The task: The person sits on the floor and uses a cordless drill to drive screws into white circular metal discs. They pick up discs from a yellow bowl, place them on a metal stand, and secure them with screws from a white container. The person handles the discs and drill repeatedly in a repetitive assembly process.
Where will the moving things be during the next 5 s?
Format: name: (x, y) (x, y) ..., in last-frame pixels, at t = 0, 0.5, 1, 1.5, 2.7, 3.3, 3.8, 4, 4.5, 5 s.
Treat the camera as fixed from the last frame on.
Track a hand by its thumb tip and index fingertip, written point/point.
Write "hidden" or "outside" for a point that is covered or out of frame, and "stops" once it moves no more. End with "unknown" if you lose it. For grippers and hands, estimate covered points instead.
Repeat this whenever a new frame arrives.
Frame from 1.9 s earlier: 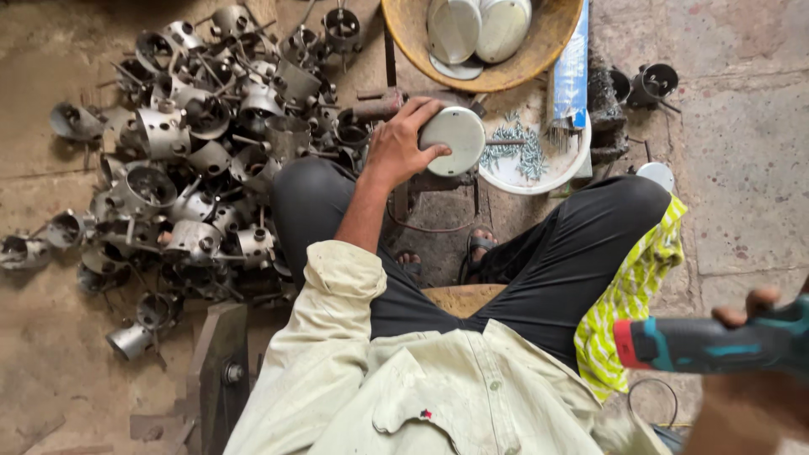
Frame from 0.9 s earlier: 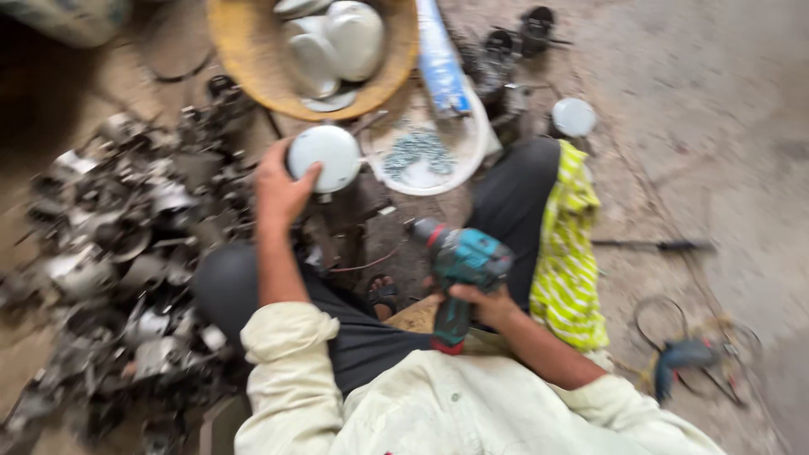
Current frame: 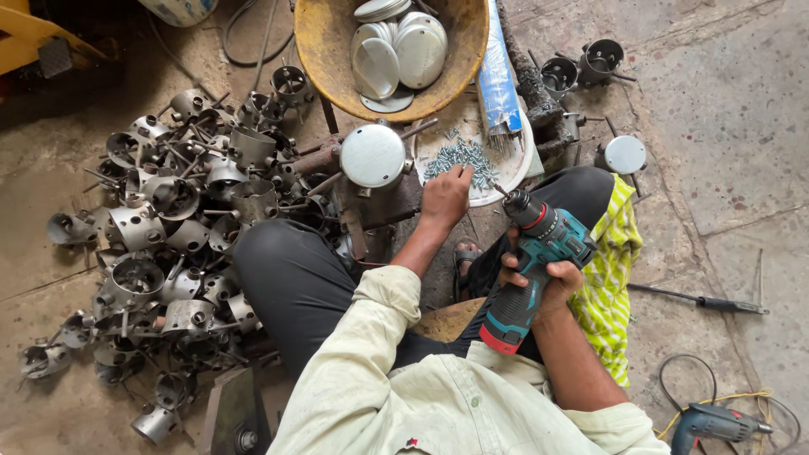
teal cordless drill: (544, 248) (534, 246) (505, 270) (522, 262) (505, 275) (520, 288) (520, 290) (513, 294) (511, 282) (511, 278)
small silver screw: hidden hidden hidden (443, 194) hidden (459, 214) (458, 215) (457, 216) (456, 217) (455, 222)
left hand: (460, 185)/(468, 172) (480, 185)/(495, 180) (406, 175)/(411, 173) (441, 200)/(439, 192) (445, 199)/(451, 193) (468, 225)/(481, 221) (445, 222)/(471, 236) (449, 220)/(472, 235) (458, 227)/(494, 219) (446, 223)/(477, 215)
right hand: (555, 269)/(523, 220) (548, 267)/(512, 222) (501, 304)/(480, 246) (519, 292)/(493, 238) (484, 298)/(493, 245) (512, 316)/(485, 258) (524, 315)/(489, 259) (524, 316)/(483, 275) (526, 295)/(488, 249) (527, 297)/(486, 250)

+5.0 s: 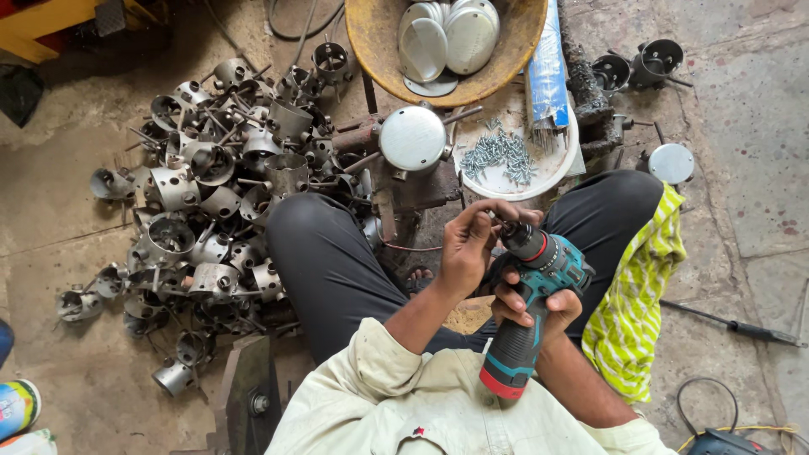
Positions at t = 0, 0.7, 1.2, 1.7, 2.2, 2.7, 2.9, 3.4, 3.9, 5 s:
teal cordless drill: (541, 281) (603, 265) (596, 255) (566, 257) (557, 266) (560, 248) (565, 255) (518, 237) (522, 215) (481, 189)
round metal box with white disc lid: (412, 139) (412, 139) (412, 139) (412, 139) (412, 139) (417, 138) (424, 138) (430, 147) (420, 133) (435, 143)
small silver screw: hidden hidden hidden (509, 179) (510, 178) (517, 170) (520, 168) (469, 158) hidden (431, 131)
left hand: (482, 216)/(515, 211) (502, 159)/(511, 146) (505, 165)/(515, 152) (494, 171)/(505, 172) (496, 175)/(511, 176) (427, 143)/(386, 104) (435, 153)/(401, 111) (436, 154)/(419, 112) (442, 164)/(395, 100) (450, 174)/(414, 115)
right hand: (555, 302)/(518, 249) (599, 290)/(575, 241) (590, 280)/(579, 219) (559, 290)/(541, 229) (533, 291)/(546, 230) (548, 274)/(533, 234) (537, 282)/(529, 243) (481, 261)/(509, 202) (487, 240)/(494, 207) (470, 224)/(471, 151)

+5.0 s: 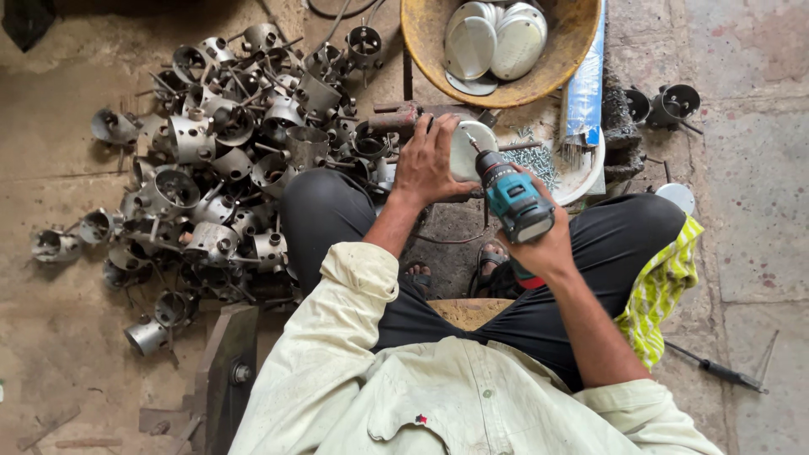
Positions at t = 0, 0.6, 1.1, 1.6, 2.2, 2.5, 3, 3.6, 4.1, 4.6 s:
teal cordless drill: (516, 205) (513, 182) (512, 165) (514, 158) (512, 153) (512, 147) (539, 104) (684, 166) (701, 180) (559, 233)
small silver screw: (470, 139) (471, 130) hidden hidden hidden hidden hidden (445, 125) (445, 125) hidden
left hand: (474, 185)/(455, 119) (477, 184)/(453, 115) (477, 183)/(453, 114) (479, 182)/(455, 114) (478, 184)/(456, 115) (478, 184)/(457, 116) (481, 173)/(449, 104) (507, 181)/(521, 175) (515, 198)/(516, 200) (441, 154)/(441, 155)
right hand: (497, 237)/(514, 166) (507, 216)/(505, 148) (508, 198)/(503, 135) (510, 189)/(503, 130) (510, 185)/(504, 125) (518, 180)/(507, 116) (545, 143)/(543, 109) (650, 179)/(649, 151) (672, 187)/(671, 163) (539, 263)/(530, 232)

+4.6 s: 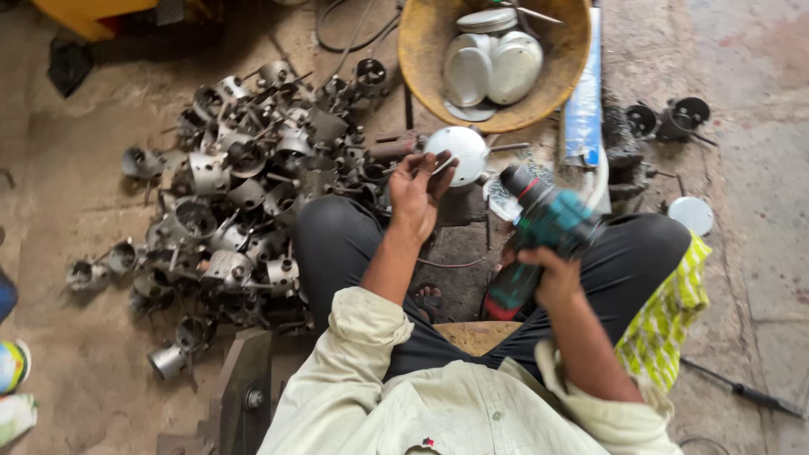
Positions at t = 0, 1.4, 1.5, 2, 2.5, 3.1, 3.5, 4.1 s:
teal cordless drill: (546, 227) (561, 233) (579, 229) (543, 263) (522, 262) (536, 262) (535, 258) (508, 260)
round metal box with white disc lid: (455, 157) (456, 159) (455, 159) (468, 166) (465, 155) (460, 152) (463, 154) (466, 158)
small silver screw: hidden hidden hidden (494, 194) (479, 197) (484, 194) (484, 188) (466, 191)
left hand: (430, 156)/(431, 157) (428, 152)/(417, 141) (444, 162)/(410, 132) (465, 189)/(448, 139) (457, 168)/(439, 129) (459, 192)/(441, 116) (462, 195)/(443, 117) (461, 200)/(449, 121)
right hand: (527, 257)/(519, 227) (522, 255)/(538, 214) (542, 255)/(558, 214) (518, 284)/(540, 236) (504, 284)/(522, 231) (510, 286)/(532, 237) (507, 279)/(527, 232) (496, 280)/(509, 226)

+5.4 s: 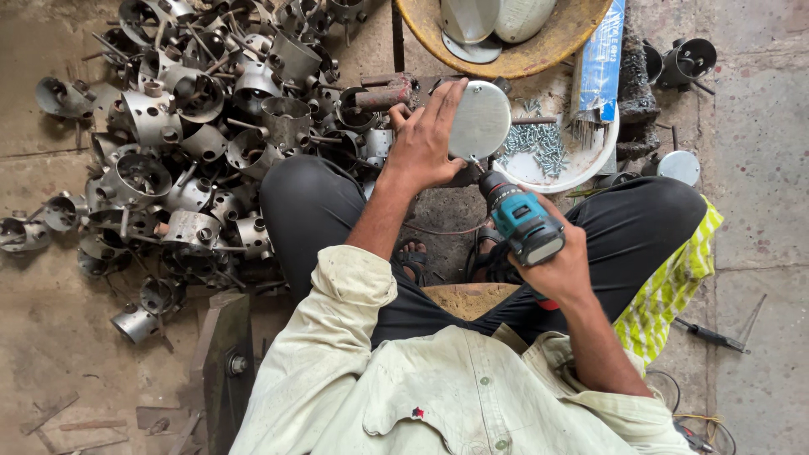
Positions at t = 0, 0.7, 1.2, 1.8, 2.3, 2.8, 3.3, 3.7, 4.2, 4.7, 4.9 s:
teal cordless drill: (522, 221) (541, 158) (528, 91) (520, 95) (513, 104) (513, 101) (511, 96) (509, 98) (511, 90) stops
round metal box with white disc lid: (475, 120) (472, 108) (470, 101) (471, 98) (472, 98) (470, 95) (470, 95) (468, 96) (470, 92) stops
left hand: (460, 169)/(461, 79) (463, 157)/(449, 65) (468, 150)/(441, 60) (467, 146)/(442, 59) (466, 143)/(444, 57) (465, 144)/(443, 56) (468, 140)/(445, 55) stops
right hand: (509, 253)/(522, 192) (537, 196)/(534, 153) (539, 130)/(536, 116) (537, 130)/(539, 123) (534, 131)/(532, 105) (542, 125)/(525, 97) (542, 121)/(525, 92) (544, 113)/(526, 82) (544, 114)/(523, 84) (542, 112)/(517, 80) (545, 114)/(528, 87)

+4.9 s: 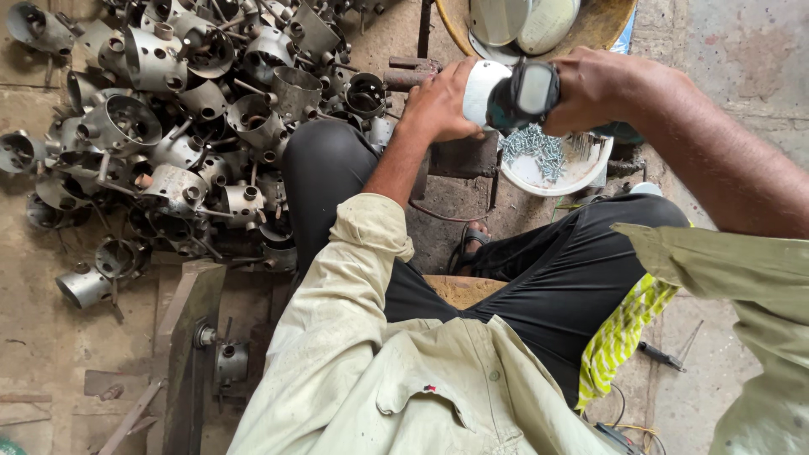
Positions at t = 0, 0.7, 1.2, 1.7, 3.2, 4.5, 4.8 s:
teal cordless drill: (531, 96) (535, 95) (599, 103) (557, 164) (581, 176) (565, 162) (571, 147)
round metal box with white disc lid: (485, 94) (486, 94) (491, 107) (488, 110) (472, 127) (483, 115) (484, 114)
left hand: (474, 138)/(466, 55) (475, 139)/(471, 52) (491, 140)/(476, 63) (486, 134)/(484, 63) (508, 143)/(475, 73) (497, 147)/(498, 81) (497, 147)/(499, 81)
right hand: (561, 125)/(546, 99) (556, 123)/(542, 94) (567, 134)/(590, 99) (529, 180)/(548, 147) (548, 196)/(564, 167) (540, 191)/(546, 154) (547, 182)/(549, 142)

